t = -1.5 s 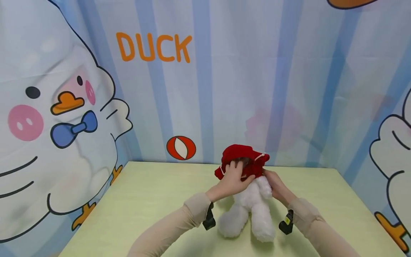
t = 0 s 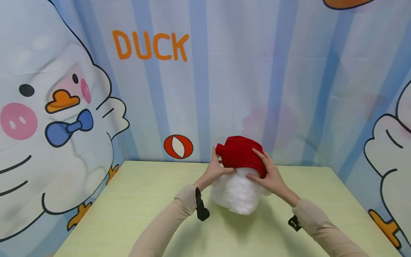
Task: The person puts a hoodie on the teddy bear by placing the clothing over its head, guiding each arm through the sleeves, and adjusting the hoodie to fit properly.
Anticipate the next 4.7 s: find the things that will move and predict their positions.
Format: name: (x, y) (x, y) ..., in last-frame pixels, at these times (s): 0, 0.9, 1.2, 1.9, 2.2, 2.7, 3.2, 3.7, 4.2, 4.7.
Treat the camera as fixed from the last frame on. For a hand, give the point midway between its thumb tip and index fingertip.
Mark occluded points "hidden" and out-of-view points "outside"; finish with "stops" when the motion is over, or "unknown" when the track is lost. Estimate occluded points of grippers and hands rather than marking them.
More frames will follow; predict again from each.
white teddy bear: (240, 187) (241, 194) (240, 196) (240, 194) (241, 193) (236, 196) (237, 197) stops
small red hoodie: (241, 155) (241, 164) (240, 165) (237, 164) (241, 164) (238, 170) (238, 171) (239, 171) stops
left hand: (227, 155) (232, 168) (235, 177) (231, 165) (233, 167) (227, 168) (230, 174) (227, 169) stops
right hand: (246, 160) (243, 167) (245, 167) (245, 166) (245, 170) (242, 177) (243, 177) (245, 171) stops

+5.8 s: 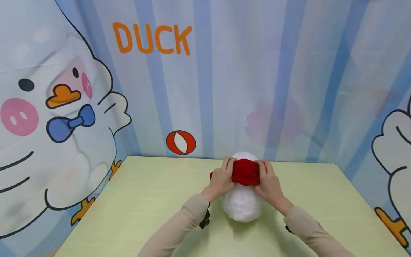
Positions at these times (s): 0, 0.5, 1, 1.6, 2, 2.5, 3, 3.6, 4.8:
white teddy bear: (243, 191) (245, 189) (245, 187) (245, 191) (243, 190) (245, 188) (247, 183) (248, 182) (254, 181)
small red hoodie: (245, 173) (244, 178) (244, 184) (245, 188) (243, 190) (244, 190) (247, 188) (247, 188) (249, 183)
left hand: (233, 166) (238, 170) (232, 163) (230, 163) (225, 169) (226, 170) (229, 167) (230, 169) (226, 172)
right hand: (251, 167) (250, 174) (252, 172) (253, 167) (250, 170) (252, 173) (256, 173) (256, 157) (262, 154)

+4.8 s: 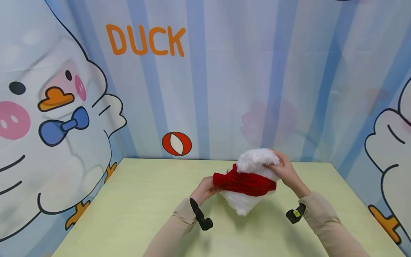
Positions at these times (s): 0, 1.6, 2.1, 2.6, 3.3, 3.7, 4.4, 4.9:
white teddy bear: (250, 181) (243, 179) (240, 178) (238, 184) (242, 187) (239, 188) (238, 186) (239, 183)
small red hoodie: (245, 183) (240, 187) (238, 187) (234, 191) (238, 194) stops
left hand: (222, 173) (238, 151) (233, 157) (235, 157) (236, 165) (235, 165) (231, 161) (232, 158)
right hand: (257, 154) (242, 151) (259, 173) (252, 174) (255, 175) (257, 185) (259, 186) unknown

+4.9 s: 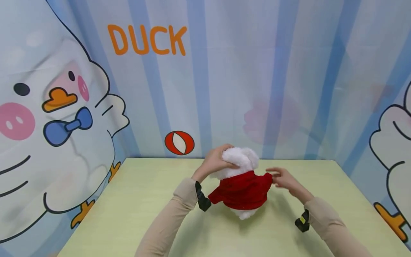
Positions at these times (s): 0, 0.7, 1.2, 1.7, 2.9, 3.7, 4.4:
white teddy bear: (241, 181) (243, 179) (244, 180) (244, 178) (246, 193) (250, 209) (248, 209)
small red hoodie: (243, 191) (249, 191) (249, 190) (246, 191) (246, 181) (249, 188) (246, 186)
left hand: (234, 156) (238, 181) (235, 174) (233, 177) (230, 167) (233, 180) (233, 177)

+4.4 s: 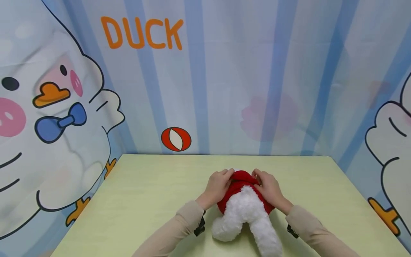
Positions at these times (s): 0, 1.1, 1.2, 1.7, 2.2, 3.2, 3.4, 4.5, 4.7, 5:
white teddy bear: (245, 205) (241, 209) (241, 208) (242, 205) (242, 205) (245, 206) (244, 207) (237, 198) stops
small red hoodie: (243, 183) (236, 187) (237, 186) (238, 183) (243, 183) (241, 186) (240, 187) (234, 178) (234, 179) (235, 183)
left hand: (230, 174) (219, 184) (218, 183) (218, 180) (228, 185) (235, 189) (236, 194) (227, 182) (225, 185) (223, 189)
right hand: (251, 177) (251, 188) (253, 187) (251, 185) (247, 171) (234, 175) (235, 174) (244, 186) (240, 191) (242, 197)

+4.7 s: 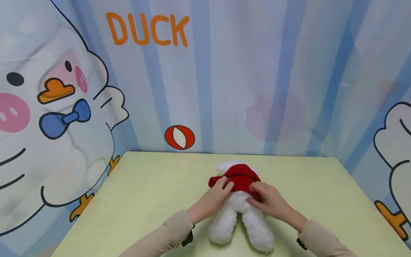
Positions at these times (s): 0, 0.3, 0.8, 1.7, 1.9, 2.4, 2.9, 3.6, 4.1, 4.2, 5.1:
white teddy bear: (240, 198) (240, 198) (240, 196) (238, 196) (240, 195) (241, 191) (245, 166) (240, 181) (238, 187) (238, 187) (235, 181)
small red hoodie: (238, 179) (239, 183) (240, 183) (238, 183) (241, 180) (243, 181) (243, 174) (238, 181) (236, 189) (237, 188) (235, 179)
left hand: (228, 184) (226, 189) (221, 188) (217, 189) (224, 184) (231, 182) (235, 175) (232, 170) (223, 179) (223, 176) (232, 189)
right hand: (244, 191) (246, 197) (258, 201) (254, 198) (253, 192) (247, 189) (250, 177) (231, 196) (248, 198) (246, 197) (240, 186)

